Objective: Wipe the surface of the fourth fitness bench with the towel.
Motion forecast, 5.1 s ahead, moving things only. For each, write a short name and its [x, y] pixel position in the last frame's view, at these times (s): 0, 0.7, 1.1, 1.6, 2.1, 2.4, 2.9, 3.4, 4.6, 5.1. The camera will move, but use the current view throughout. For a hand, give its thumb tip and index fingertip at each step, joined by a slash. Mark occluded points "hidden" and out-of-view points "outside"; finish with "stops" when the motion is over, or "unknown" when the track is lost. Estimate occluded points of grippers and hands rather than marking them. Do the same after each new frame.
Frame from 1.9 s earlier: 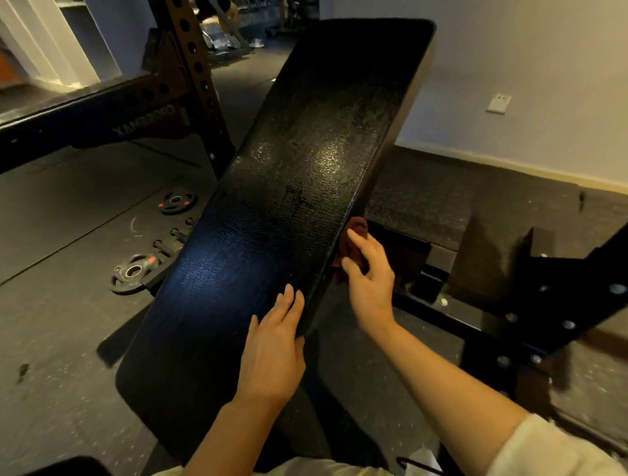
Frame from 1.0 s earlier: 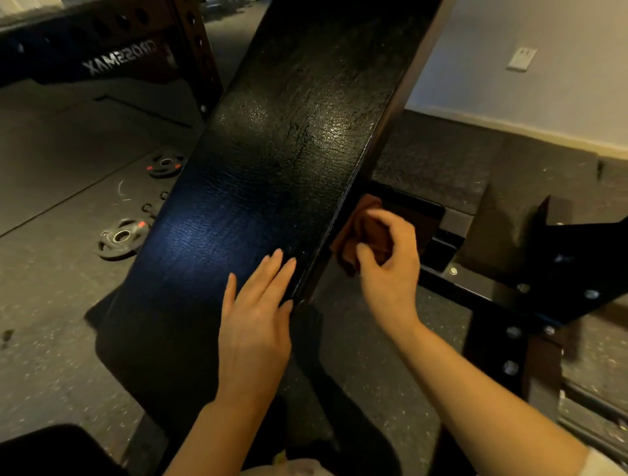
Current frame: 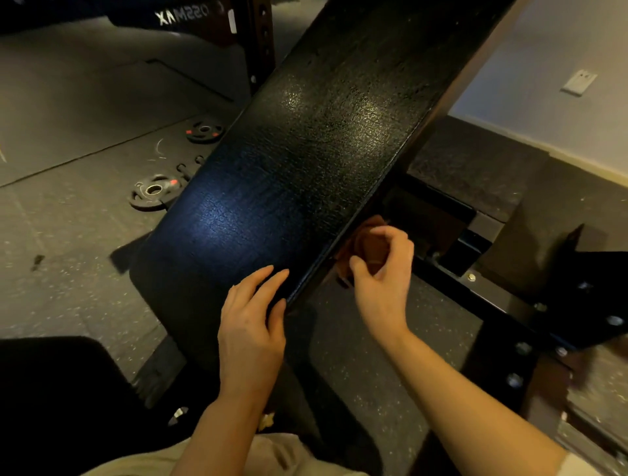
dark red towel: [362, 248] [306, 321] [344, 266] [348, 259] [378, 225] [358, 248] [343, 264] [301, 315] [310, 312] [292, 334]
left hand: [278, 301]/[281, 270] [280, 312]/[282, 274] [292, 298]/[296, 267] [292, 305]/[294, 269] [294, 303]/[297, 262] [291, 296]/[296, 262] [263, 325]/[278, 283] [252, 337]/[265, 294] [250, 346]/[256, 297] [240, 362]/[243, 317]
right hand: [353, 262]/[367, 236] [303, 348]/[299, 315] [344, 277]/[351, 244] [343, 273]/[348, 244] [373, 228]/[386, 209] [348, 253]/[365, 229] [326, 270]/[348, 240] [285, 323]/[306, 299] [296, 322]/[311, 303] [269, 349]/[286, 336]

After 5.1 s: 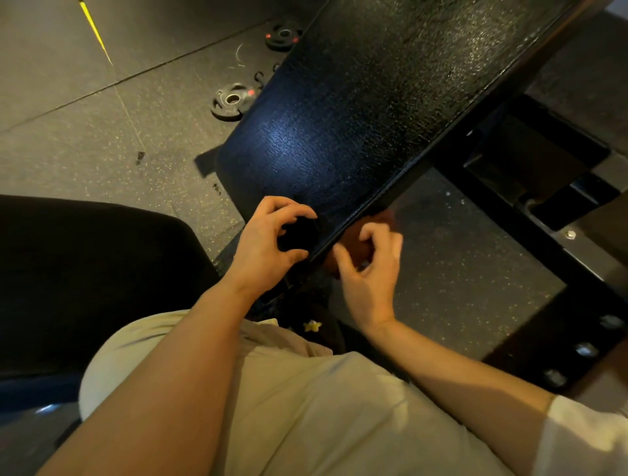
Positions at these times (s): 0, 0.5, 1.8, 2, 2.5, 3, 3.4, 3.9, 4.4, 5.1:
dark red towel: [360, 240] [329, 274] [317, 272] [336, 271] [380, 205] [417, 183] [389, 191] [321, 259] [303, 241] [399, 123]
left hand: [308, 257]/[316, 216] [292, 256]/[299, 224] [293, 253]/[293, 224] [306, 248]/[307, 218] [329, 226]/[332, 196] [345, 217]/[351, 183] [292, 229]/[297, 191] [329, 284]/[337, 228] [316, 261]/[314, 223] [399, 143]/[402, 95]
right hand: [335, 250]/[354, 241] [312, 299]/[316, 281] [303, 296]/[303, 282] [337, 281]/[340, 269] [380, 222]/[384, 198] [418, 203]/[418, 172] [376, 205]/[387, 187] [332, 289]/[329, 243] [363, 224]/[361, 207] [455, 156]/[460, 125]

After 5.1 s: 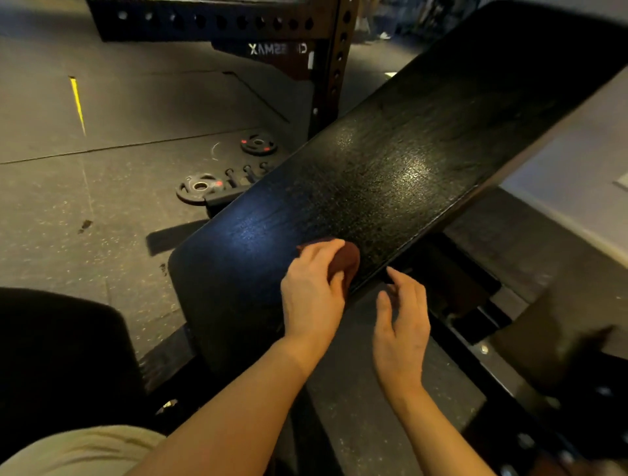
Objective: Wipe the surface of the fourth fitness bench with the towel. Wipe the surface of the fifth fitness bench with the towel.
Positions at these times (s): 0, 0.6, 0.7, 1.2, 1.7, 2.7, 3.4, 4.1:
dark red towel: [339, 261] [370, 272] [358, 298] [36, 251] outside outside hidden hidden
left hand: [339, 277]/[343, 241] [368, 285]/[383, 256] [355, 310]/[370, 281] [20, 235]/outside outside outside unknown
right hand: [382, 294]/[386, 269] [389, 293]/[392, 262] [384, 303]/[385, 275] [41, 281]/[46, 225] outside outside unknown

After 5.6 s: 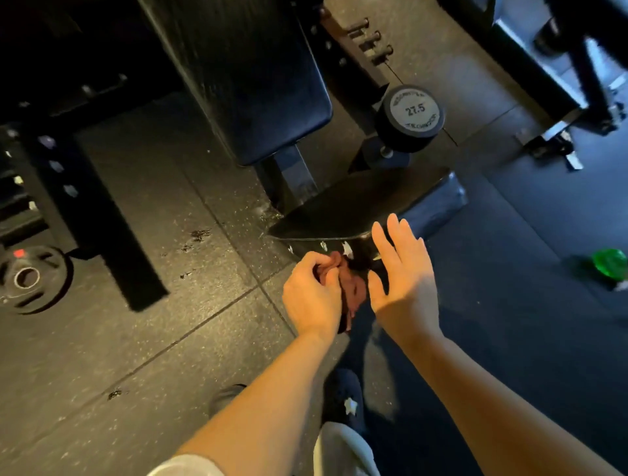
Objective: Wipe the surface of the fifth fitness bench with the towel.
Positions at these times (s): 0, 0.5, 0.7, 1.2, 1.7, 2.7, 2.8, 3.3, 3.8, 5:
dark red towel: [345, 285] [319, 276] [345, 260] [334, 264] [340, 273] [336, 251] [325, 252] [310, 256] [314, 264] [337, 251]
left hand: [331, 268]/[334, 263] [311, 269]/[313, 260] [345, 264]/[354, 247] [322, 271]/[328, 250] [334, 269]/[336, 254] [355, 271]/[357, 253] [340, 270]/[344, 256] [322, 273]/[323, 255] [306, 261]/[310, 243] [344, 252]/[342, 228]
right hand: [375, 271]/[380, 226] [377, 277]/[383, 226] [379, 273]/[382, 225] [377, 280]/[383, 224] [382, 276]/[380, 224] [380, 276]/[382, 222] [379, 276]/[382, 222] [378, 274]/[381, 222] [364, 256]/[381, 224] [369, 250]/[384, 222]

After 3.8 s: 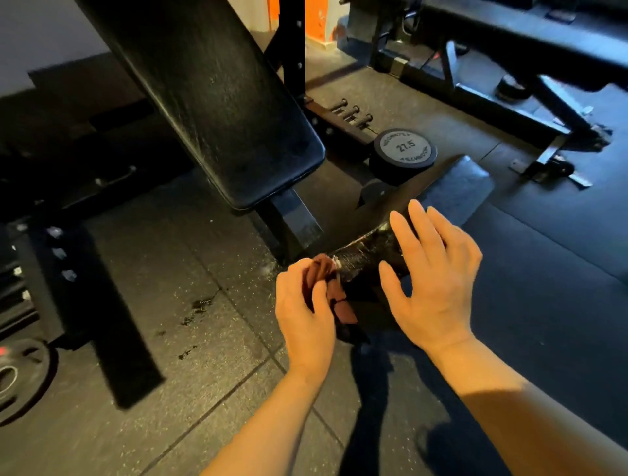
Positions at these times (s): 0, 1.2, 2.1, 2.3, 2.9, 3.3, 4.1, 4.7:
dark red towel: [327, 285] [353, 253] [318, 281] [355, 248] [314, 261] [330, 254] [358, 242] [351, 253]
left hand: [318, 283]/[318, 258] [361, 250]/[353, 223] [306, 277]/[301, 255] [357, 256]/[346, 222] [322, 269]/[317, 250] [343, 273]/[338, 241] [371, 258]/[363, 219] [363, 268]/[358, 234]

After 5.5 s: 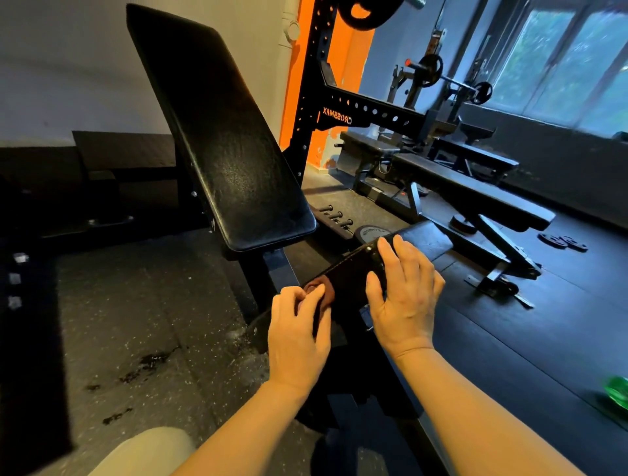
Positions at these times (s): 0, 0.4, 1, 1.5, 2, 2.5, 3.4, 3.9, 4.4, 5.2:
dark red towel: [317, 293] [305, 312] [279, 337] [276, 322] [288, 314] [270, 317] [267, 331] [272, 317] [284, 301] [268, 314]
left hand: [325, 308]/[318, 286] [315, 328]/[311, 299] [285, 345]/[275, 315] [280, 333]/[273, 305] [296, 328]/[287, 300] [281, 326]/[264, 304] [260, 329]/[251, 312] [266, 320]/[258, 304] [290, 313]/[281, 299] [272, 317]/[262, 304]
right hand: [373, 269]/[384, 239] [373, 270]/[383, 239] [335, 298]/[332, 259] [333, 295]/[332, 258] [359, 313]/[346, 261] [353, 311]/[353, 272] [352, 311]/[306, 265] [354, 309]/[316, 257] stops

